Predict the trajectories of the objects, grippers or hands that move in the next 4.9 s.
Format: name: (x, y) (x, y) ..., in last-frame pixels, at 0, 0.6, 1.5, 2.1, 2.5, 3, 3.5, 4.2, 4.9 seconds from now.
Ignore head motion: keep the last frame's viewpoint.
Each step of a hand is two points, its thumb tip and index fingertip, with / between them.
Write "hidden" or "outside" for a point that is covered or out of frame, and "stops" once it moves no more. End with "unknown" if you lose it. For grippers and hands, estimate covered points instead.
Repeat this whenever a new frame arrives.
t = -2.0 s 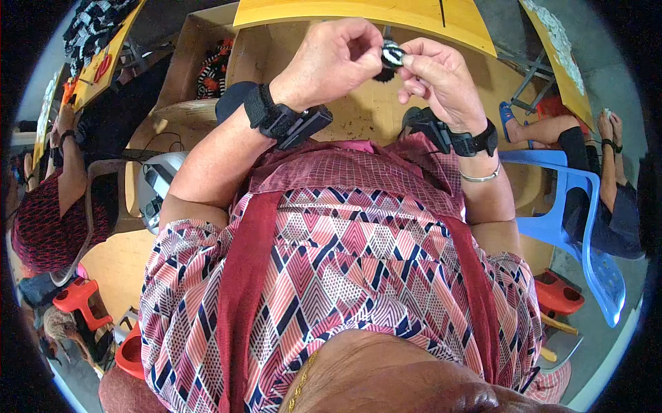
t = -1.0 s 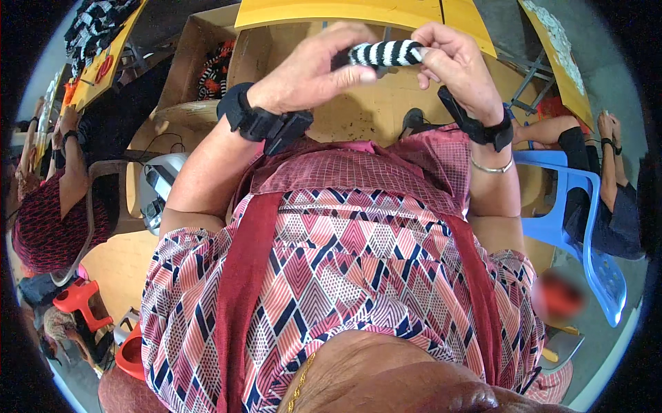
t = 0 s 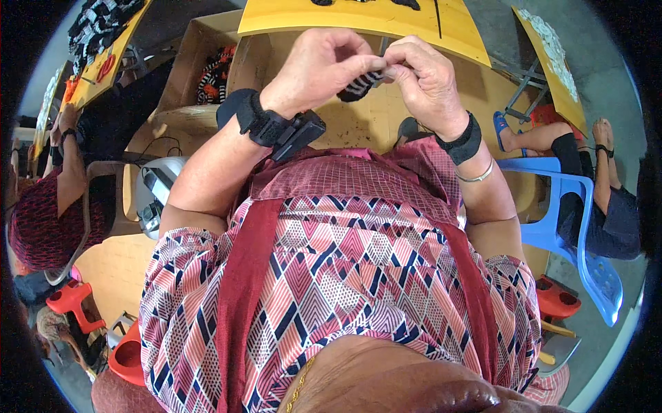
black-and-white striped knit sock: (362, 83) (368, 87) (363, 74) (376, 87) (382, 46) outside outside stops
black-and-white striped knit sock: hidden hidden hidden outside outside outside outside (436, 17) (383, 88)
left hand: (371, 60)/(370, 54) (364, 56)/(365, 66) (362, 38)/(363, 52) (379, 47)/(377, 57) (396, 27)/(394, 10) outside outside (409, 37)/(403, 10) (339, 11)/(355, 20)
right hand: (393, 67)/(391, 61) (388, 69)/(389, 65) (391, 66)/(380, 40) (400, 74)/(402, 62) (400, 13)/(399, 20) outside outside (454, 3)/(439, 2) (395, 66)/(394, 69)

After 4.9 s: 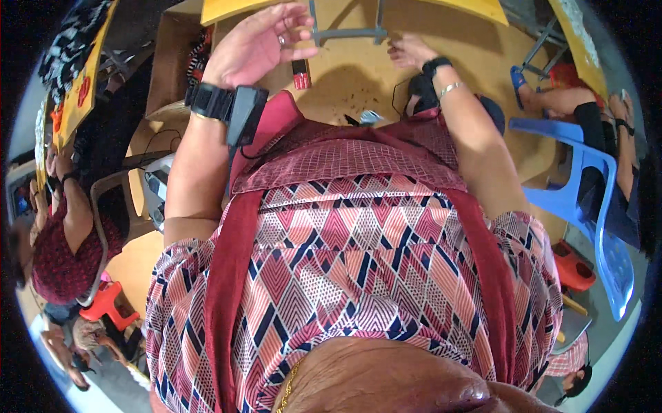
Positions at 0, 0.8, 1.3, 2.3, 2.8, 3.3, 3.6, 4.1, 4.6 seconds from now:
black-and-white striped knit sock: (367, 118) (367, 118) (354, 124) (318, 143) (340, 178) (326, 181) (317, 180) (325, 167) (345, 207)
left hand: (274, 7)/(308, 9) outside outside (317, 169)/(317, 162) (354, 216)/(354, 188) (324, 186)/(316, 176) (318, 199)/(307, 188) (323, 207)/(314, 199) (332, 253)/(346, 215)
right hand: (392, 42)/(390, 45) (345, 17)/(345, 16) (352, 2)/(356, 3) (397, 170)/(364, 150) (360, 160)/(360, 147) (350, 217)/(329, 231) (345, 219)/(330, 222) (344, 213)/(339, 210) (356, 211)/(359, 218)

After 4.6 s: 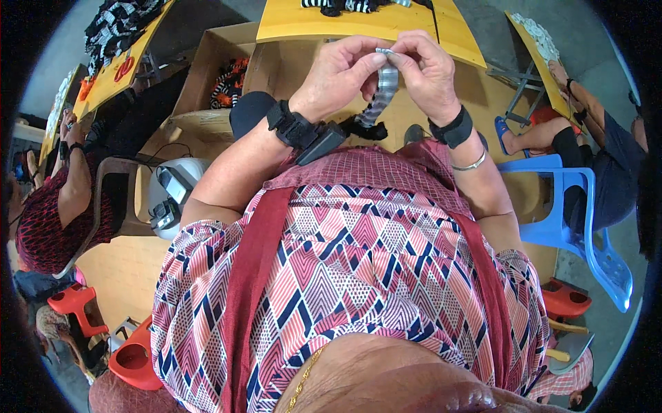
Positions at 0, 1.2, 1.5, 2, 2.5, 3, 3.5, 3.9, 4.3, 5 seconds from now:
black-and-white striped knit sock: (381, 97) (398, 109) (430, 125) (400, 106) (378, 89) (369, 69) (357, 81) (383, 107) (347, 102) (401, 113)
left hand: (386, 61)/(392, 53) (413, 62)/(409, 60) (413, 83)/(406, 81) (403, 45)/(402, 47) (384, 40)/(383, 42) (374, 42)/(371, 41) (377, 36)/(375, 34) (376, 71)/(375, 35) (374, 49)/(367, 20) (381, 87)/(383, 76)
right hand: (396, 56)/(399, 51) (416, 59)/(425, 58) (427, 67)/(437, 70) (427, 56)/(436, 64) (411, 38)/(414, 40) (388, 54)/(385, 46) (389, 43)/(391, 41) (392, 51)/(394, 49) (384, 75)/(382, 68) (391, 72)/(393, 62)

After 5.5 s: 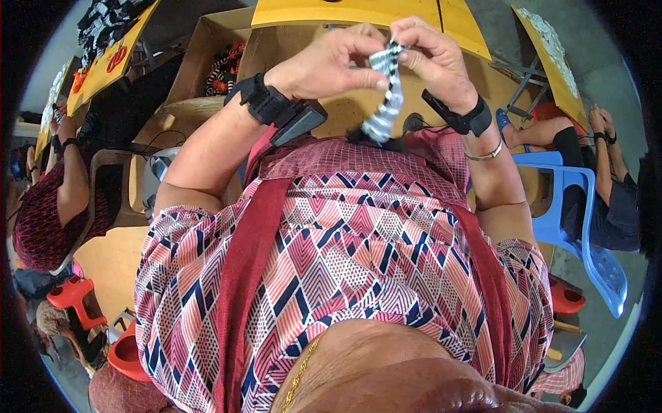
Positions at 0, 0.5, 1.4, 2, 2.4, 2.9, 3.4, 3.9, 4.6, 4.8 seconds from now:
black-and-white striped knit sock: (388, 101) (364, 77) (370, 72) (370, 64) (392, 42) (380, 34) (361, 36) (361, 45) (382, 21) (381, 26)
left hand: (385, 89)/(392, 74) (374, 44)/(389, 43) (370, 39)/(366, 39) (361, 29)/(360, 23) (376, 29)/(380, 15) (368, 28)/(368, 7) (351, 19)/(349, 7) (354, 29)/(349, 22) (379, 28)/(380, 24) (375, 32)/(373, 21)
right hand: (396, 56)/(395, 47) (398, 51)/(391, 48) (386, 41)/(389, 34) (380, 44)/(380, 25) (403, 28)/(402, 17) (392, 19)/(393, 11) (376, 31)/(373, 23) (370, 45)/(365, 34) (390, 17)/(393, 14) (390, 21)/(391, 15)

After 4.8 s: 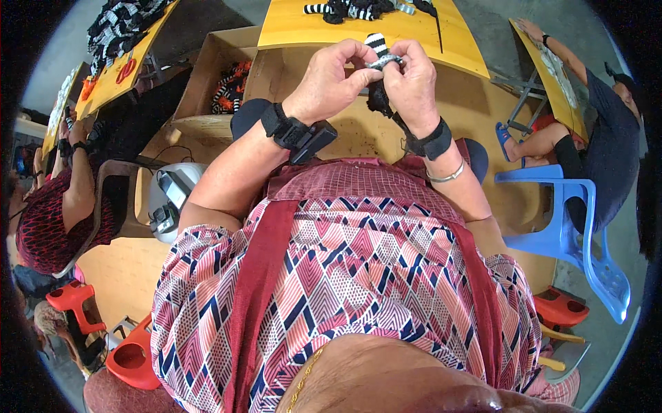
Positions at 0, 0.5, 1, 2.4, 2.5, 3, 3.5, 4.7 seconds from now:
black-and-white striped knit sock: (381, 68) (368, 93) (383, 83) (391, 103) (390, 99) (384, 100) (370, 92) (379, 57)
left hand: (375, 75)/(373, 64) (362, 72)/(358, 65) (367, 76)/(366, 68) (378, 90)/(385, 95) (380, 87)/(385, 89) (376, 101)/(385, 82) (359, 97)/(373, 73) (361, 73)/(357, 70)
right hand: (389, 62)/(390, 56) (383, 94)/(377, 88) (392, 91)/(392, 79) (401, 104)/(403, 104) (410, 108)/(402, 105) (390, 109)/(387, 111) (380, 92)/(384, 93) (368, 86)/(373, 85)

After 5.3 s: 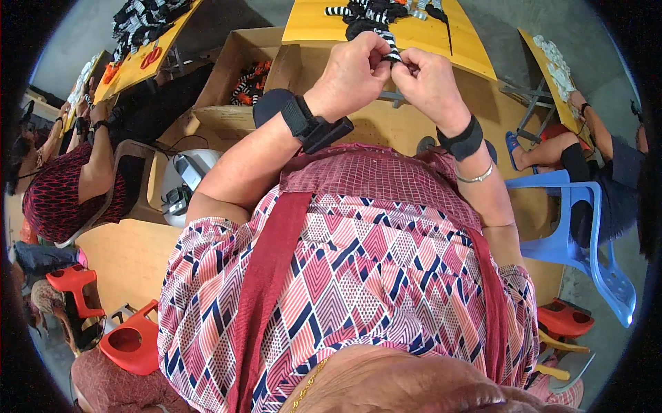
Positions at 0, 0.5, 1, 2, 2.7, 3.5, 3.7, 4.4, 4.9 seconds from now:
black-and-white striped knit sock: (385, 41) (398, 46) (387, 50) (389, 54) (402, 71) outside stops
gray striped sock with black end: (433, 11) (433, 11) (433, 11) (433, 11) (433, 11) (433, 11) outside outside outside
left hand: (388, 65)/(385, 52) (384, 51)/(388, 47) (373, 48)/(381, 42) (373, 49)/(377, 45) (379, 55)/(389, 54) outside outside outside outside
right hand: (400, 67)/(404, 69) (392, 65)/(397, 68) (401, 59)/(400, 64) (411, 55)/(408, 66) (402, 85)/(398, 76) outside outside outside outside

